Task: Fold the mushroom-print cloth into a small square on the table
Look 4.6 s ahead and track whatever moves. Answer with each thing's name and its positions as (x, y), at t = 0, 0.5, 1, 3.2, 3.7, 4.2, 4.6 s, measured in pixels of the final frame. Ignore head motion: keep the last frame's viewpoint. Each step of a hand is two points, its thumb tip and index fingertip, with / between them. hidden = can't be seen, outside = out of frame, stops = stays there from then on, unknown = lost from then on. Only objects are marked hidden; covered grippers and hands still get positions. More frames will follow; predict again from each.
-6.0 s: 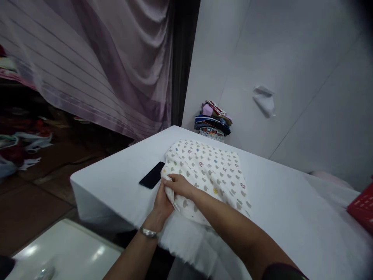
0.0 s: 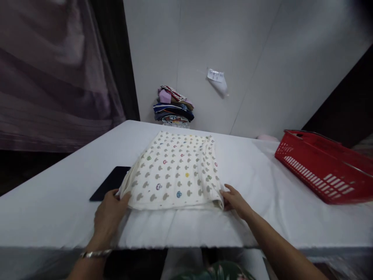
white mushroom-print cloth: (178, 170) (199, 175) (194, 174) (186, 171) (195, 168) (196, 171) (200, 172)
left hand: (130, 190)/(119, 191) (160, 208)/(156, 206) unknown
right hand: (219, 189)/(223, 184) (253, 191)/(250, 184) (251, 206)/(244, 194) (215, 136)/(215, 138) (221, 140)/(223, 139) (217, 156)/(219, 150) (227, 177)/(226, 170)

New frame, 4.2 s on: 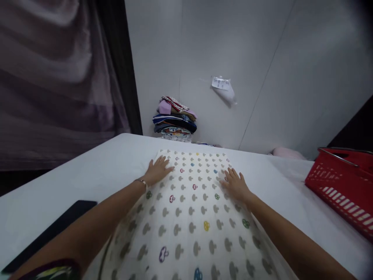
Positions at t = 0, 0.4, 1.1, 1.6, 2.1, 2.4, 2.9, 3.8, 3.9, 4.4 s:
white mushroom-print cloth: (191, 206) (195, 212) (198, 230) (202, 237) (203, 233) (202, 235) (203, 235) (202, 239) (201, 240) (198, 242)
left hand: (171, 171)/(168, 164) (157, 209)/(156, 192) outside outside outside outside outside outside outside outside
right hand: (222, 185)/(225, 175) (236, 223)/(235, 208) outside outside outside outside outside outside outside outside

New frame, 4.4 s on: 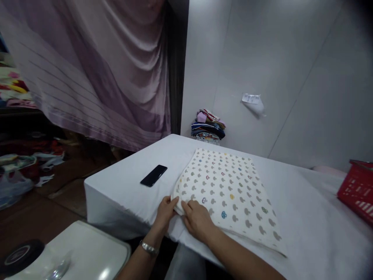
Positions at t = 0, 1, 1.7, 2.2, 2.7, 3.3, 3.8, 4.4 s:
white mushroom-print cloth: (226, 189) (219, 183) (220, 188) (221, 189) (215, 186) (215, 187) (216, 188) (217, 196)
right hand: (186, 217)/(182, 204) (289, 250)/(272, 235) (296, 263)/(276, 244) (296, 269)/(279, 249) (290, 258)/(279, 241) (300, 262)/(289, 246) (271, 236)/(265, 216) (251, 212)/(252, 198)

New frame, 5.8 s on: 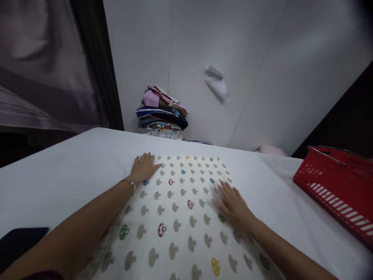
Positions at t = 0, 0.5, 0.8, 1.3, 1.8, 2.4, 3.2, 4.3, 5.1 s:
white mushroom-print cloth: (182, 212) (182, 212) (182, 212) (182, 212) (182, 212) (196, 224) (202, 230) (205, 253) (198, 259)
left hand: (158, 164)/(153, 157) (159, 163)/(152, 156) (159, 163)/(151, 157) (148, 187)/(145, 174) (127, 263)/(131, 230) outside outside outside outside/(122, 255)
right hand: (216, 204)/(217, 187) (210, 164)/(214, 160) (211, 163)/(215, 159) (227, 203)/(226, 188) (248, 253)/(242, 226) outside outside outside (250, 272)/(242, 242)

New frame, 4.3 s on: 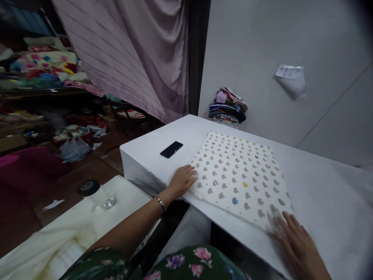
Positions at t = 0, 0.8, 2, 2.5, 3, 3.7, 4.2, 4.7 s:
white mushroom-print cloth: (239, 174) (235, 175) (231, 167) (233, 167) (237, 166) stops
left hand: (195, 181)/(198, 174) (207, 168)/(204, 159) (217, 129)/(212, 129) (216, 134)/(210, 133) (202, 152)/(198, 154) (197, 158)/(192, 154) (198, 169)/(199, 164) (188, 174)/(194, 171)
right hand: (278, 240)/(275, 221) (265, 203)/(267, 193) (276, 148)/(279, 148) (275, 156)/(284, 157) (288, 203)/(297, 204) (291, 217)/(297, 206) (279, 230)/(279, 212) (293, 243)/(279, 223)

